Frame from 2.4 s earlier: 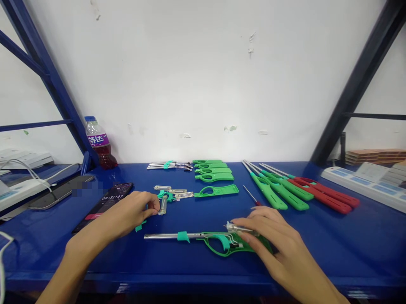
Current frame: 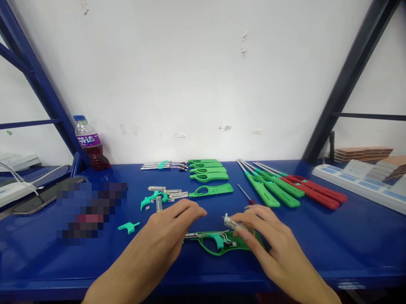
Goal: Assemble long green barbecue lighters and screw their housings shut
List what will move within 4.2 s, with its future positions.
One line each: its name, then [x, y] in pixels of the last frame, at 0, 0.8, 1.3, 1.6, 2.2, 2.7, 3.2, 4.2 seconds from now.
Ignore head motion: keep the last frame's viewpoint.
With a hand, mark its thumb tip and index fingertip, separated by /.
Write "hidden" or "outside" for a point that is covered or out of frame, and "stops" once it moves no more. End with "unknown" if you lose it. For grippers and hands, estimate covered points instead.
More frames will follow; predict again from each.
green lighter body with metal barrel: [212, 241] [212, 241] [212, 241] [212, 241] [212, 241] [222, 242] [220, 244] [218, 244]
clear gas tank: [236, 225] [237, 230] [236, 234] [235, 241] [242, 223] [245, 216] [243, 220] [246, 224]
left hand: [180, 218]/[209, 216] [213, 224]/[225, 227] [213, 223]/[225, 229] [209, 227]/[224, 233] [217, 223]/[229, 215] [224, 232]/[237, 226] [223, 234]/[233, 232] [219, 224]/[229, 222]
right hand: [239, 229]/[227, 218] [238, 235]/[231, 232] [235, 244]/[231, 238] [232, 256]/[234, 252] [240, 228]/[236, 223] [242, 217]/[236, 214] [242, 222]/[231, 219] [244, 221]/[238, 224]

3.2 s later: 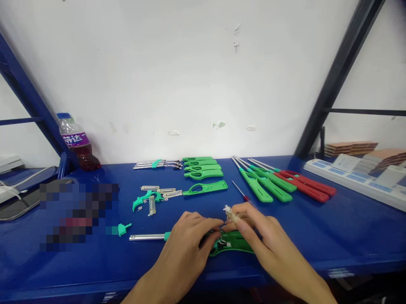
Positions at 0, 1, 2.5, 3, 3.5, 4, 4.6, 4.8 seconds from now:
left hand: [217, 232]/[226, 229] [213, 222]/[222, 220] [214, 223]/[222, 226] [214, 222]/[222, 222] [212, 221]/[218, 226] stops
right hand: [235, 219]/[225, 216] [237, 218]/[232, 222] [232, 224]/[225, 220] [234, 222]/[227, 220] [235, 224]/[225, 219] [234, 226]/[223, 220] [234, 227]/[225, 223] [234, 227]/[224, 223]

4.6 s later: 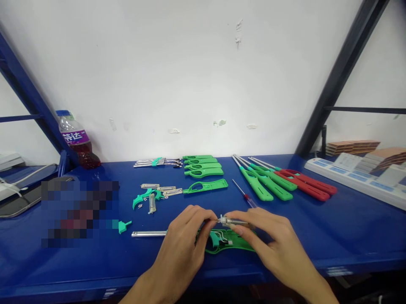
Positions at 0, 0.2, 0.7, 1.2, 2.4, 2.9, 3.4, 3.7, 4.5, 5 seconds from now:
green lighter body with metal barrel: [214, 240] [214, 240] [214, 239] [218, 241] [219, 241] [219, 241] [214, 240] [214, 240] [206, 240] [206, 239]
clear gas tank: [236, 221] [236, 221] [236, 222] [241, 224] [237, 223] [241, 223] [242, 215] [243, 217] [237, 227] [235, 231]
left hand: [212, 219]/[219, 225] [211, 219]/[219, 225] [210, 220]/[219, 225] [218, 225]/[224, 225] [214, 227]/[224, 226] [217, 227]/[227, 226] [190, 226]/[201, 229] [197, 234]/[204, 235] [200, 241]/[204, 232] [202, 254]/[205, 238]
right hand: [234, 226]/[224, 221] [234, 226]/[224, 222] [233, 228]/[224, 221] [239, 220]/[231, 223] [238, 222]/[230, 222] [239, 219]/[231, 225] [230, 218]/[229, 212] [231, 218]/[235, 218] [226, 229]/[225, 227] [224, 233]/[224, 232]

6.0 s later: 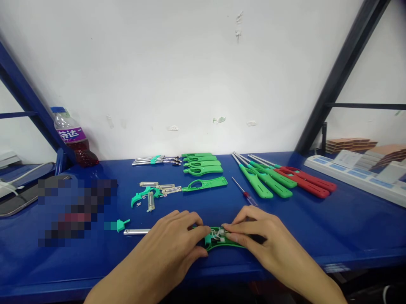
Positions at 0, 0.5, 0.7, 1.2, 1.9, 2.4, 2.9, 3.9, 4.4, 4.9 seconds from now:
green housing cover: [206, 183] [206, 183] [206, 183] [206, 183] [204, 186] [218, 192] [220, 223] [213, 235] [215, 236] [217, 235]
left hand: [201, 249]/[211, 238] [198, 246]/[224, 240] [198, 245]/[222, 240] [197, 245]/[224, 241] [198, 245]/[218, 240] [183, 204]/[202, 188] [184, 215]/[194, 214] [180, 230]/[182, 240] [181, 230]/[187, 238] [164, 226]/[170, 228]
right hand: [228, 232]/[217, 231] [227, 232]/[217, 232] [226, 234]/[217, 232] [226, 236]/[221, 240] [202, 197]/[197, 186] [221, 196]/[203, 184] [225, 235]/[212, 214] [226, 237]/[207, 224] [223, 243]/[212, 225] [226, 242]/[215, 226]

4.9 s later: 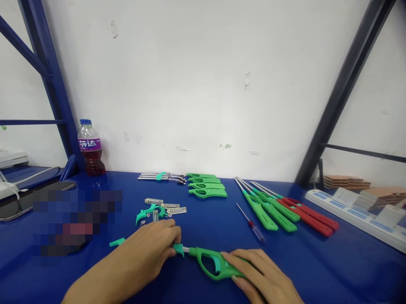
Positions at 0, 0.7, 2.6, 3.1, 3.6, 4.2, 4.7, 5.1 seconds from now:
green lighter body with metal barrel: [209, 262] [222, 259] [221, 277] [207, 254] [206, 251] [205, 256] stops
green housing cover: [225, 266] [238, 263] hidden hidden hidden hidden hidden hidden
left hand: [169, 250]/[175, 253] [195, 246]/[205, 250] [218, 283]/[210, 293] [198, 247]/[207, 251] [197, 245]/[208, 250] [165, 219]/[170, 225] [159, 215]/[162, 222] [162, 218]/[161, 224]
right hand: [234, 277]/[222, 255] [251, 274]/[236, 248] unknown

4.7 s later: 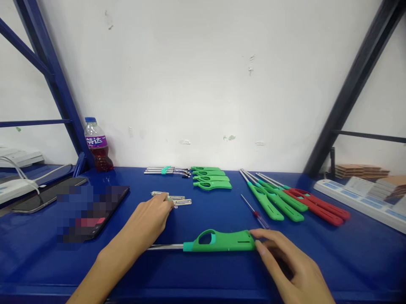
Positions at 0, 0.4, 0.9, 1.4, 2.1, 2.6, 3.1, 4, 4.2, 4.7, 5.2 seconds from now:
small red-handled screwdriver: [255, 214] [255, 214] [255, 214] [255, 214] [257, 214] [270, 215] [263, 210] [241, 196] [241, 195] [237, 198] [246, 215]
left hand: [165, 206]/[168, 213] [168, 209]/[168, 215] [169, 207]/[171, 215] [161, 211]/[174, 212] [199, 225]/[203, 233] [208, 227]/[212, 239] [219, 231]/[221, 235] [215, 225]/[219, 230] [214, 225]/[219, 229] [214, 225]/[219, 229] [225, 237]/[230, 244]
right hand: [257, 244]/[251, 233] [257, 244]/[252, 234] [257, 244]/[251, 236] [259, 245]/[252, 237] [263, 228]/[256, 218] [278, 218]/[276, 211] unknown

